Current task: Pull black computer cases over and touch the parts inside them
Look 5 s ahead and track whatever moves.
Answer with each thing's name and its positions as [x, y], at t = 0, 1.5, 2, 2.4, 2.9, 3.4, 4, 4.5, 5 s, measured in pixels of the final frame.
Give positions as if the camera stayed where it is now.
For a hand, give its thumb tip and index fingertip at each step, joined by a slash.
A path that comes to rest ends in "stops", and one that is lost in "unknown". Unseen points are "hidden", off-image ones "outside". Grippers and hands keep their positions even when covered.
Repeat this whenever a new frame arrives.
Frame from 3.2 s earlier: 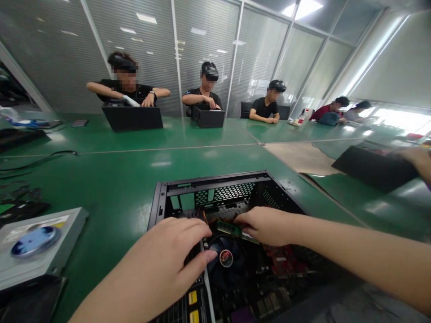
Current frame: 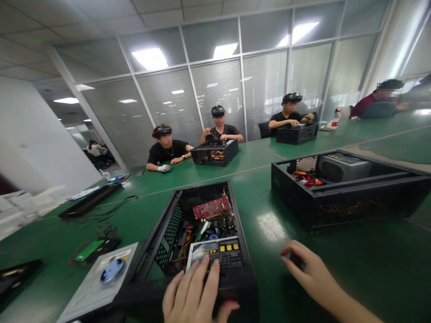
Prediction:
black computer case with red graphics card: [195, 251] [180, 163] stops
black computer case with red fan: [343, 188] [297, 209] [224, 258] [226, 262] [244, 287] [241, 299] [241, 299] [230, 275] [215, 245]
right hand: [284, 258]/[283, 260] [272, 221]/[271, 210] [314, 247]/[328, 207] [288, 279]/[289, 224] [271, 286]/[255, 261] [282, 322]/[270, 285] [286, 292]/[271, 268] [305, 280]/[280, 218] [317, 239]/[316, 239]

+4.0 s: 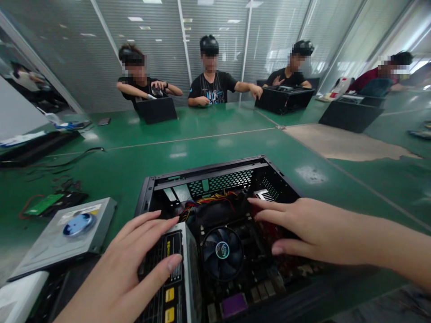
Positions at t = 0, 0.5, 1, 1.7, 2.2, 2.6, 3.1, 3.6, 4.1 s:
black computer case with red fan: [226, 247] [219, 233] [205, 205] [150, 102] stops
large black computer case with orange motherboard: [350, 114] [350, 114] [350, 114] [350, 114] [350, 114] [328, 130] [334, 158] [344, 238] [294, 218]
left hand: [170, 257]/[174, 222] [181, 281]/[179, 247] [223, 262]/[225, 236] [182, 200]/[169, 189] [183, 208]/[172, 196] [184, 206]/[173, 196] [184, 206]/[174, 195] [213, 208]/[223, 191] [225, 227]/[235, 200]
right hand: [273, 245]/[260, 224] [290, 233]/[281, 177] [298, 199]/[294, 199] [284, 206]/[283, 209] [291, 153]/[293, 147] [288, 126]/[298, 131] [281, 168]/[293, 173] [331, 300]/[303, 276] [277, 229]/[276, 235]

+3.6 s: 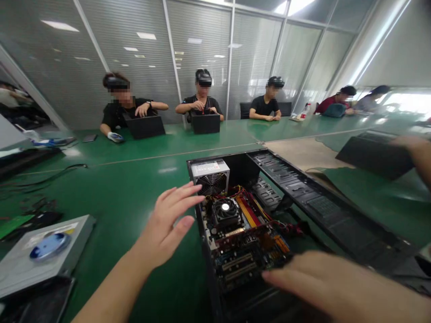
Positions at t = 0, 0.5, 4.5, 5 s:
large black computer case with orange motherboard: [283, 229] [154, 124] stops
black computer case with teal fan: [376, 154] [376, 154] [319, 164] [284, 197]
left hand: [190, 216]/[200, 201] [200, 233]/[211, 208] unknown
right hand: [277, 282]/[260, 267] [249, 233]/[249, 239] [278, 153]/[289, 148] [280, 226]/[286, 218]

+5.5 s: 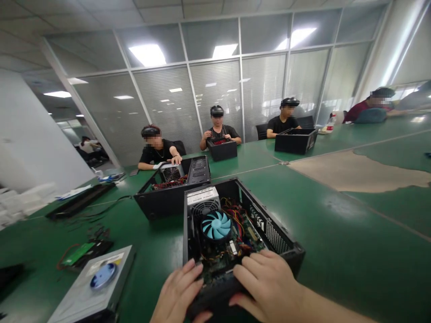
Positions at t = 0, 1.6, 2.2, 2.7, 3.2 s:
black computer case with teal fan: [232, 240] [242, 273] [278, 307] [256, 313] [256, 313]
right hand: [230, 300]/[241, 282] [324, 313]/outside [288, 242]/[291, 243] [319, 317]/[318, 303] [301, 271]/[293, 253]

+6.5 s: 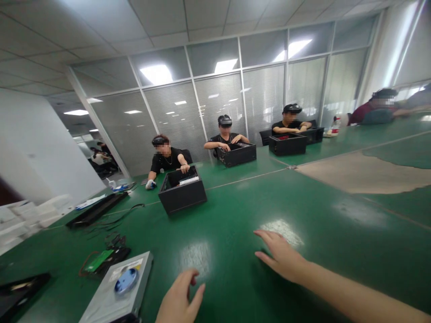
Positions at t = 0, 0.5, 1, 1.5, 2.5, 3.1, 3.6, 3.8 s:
left hand: [201, 273]/[201, 270] [207, 250]/[206, 251] [205, 251]/[204, 250] [202, 252]/[203, 250] [202, 250]/[201, 245] [206, 253]/[206, 247] [212, 259]/[211, 254] [213, 260]/[212, 257]
right hand: [259, 251]/[254, 233] [287, 254]/[279, 241] [289, 250]/[286, 241] [289, 252]/[286, 243] [288, 251]/[286, 243] [291, 251]/[287, 243] [265, 249]/[261, 240] [270, 249]/[267, 241]

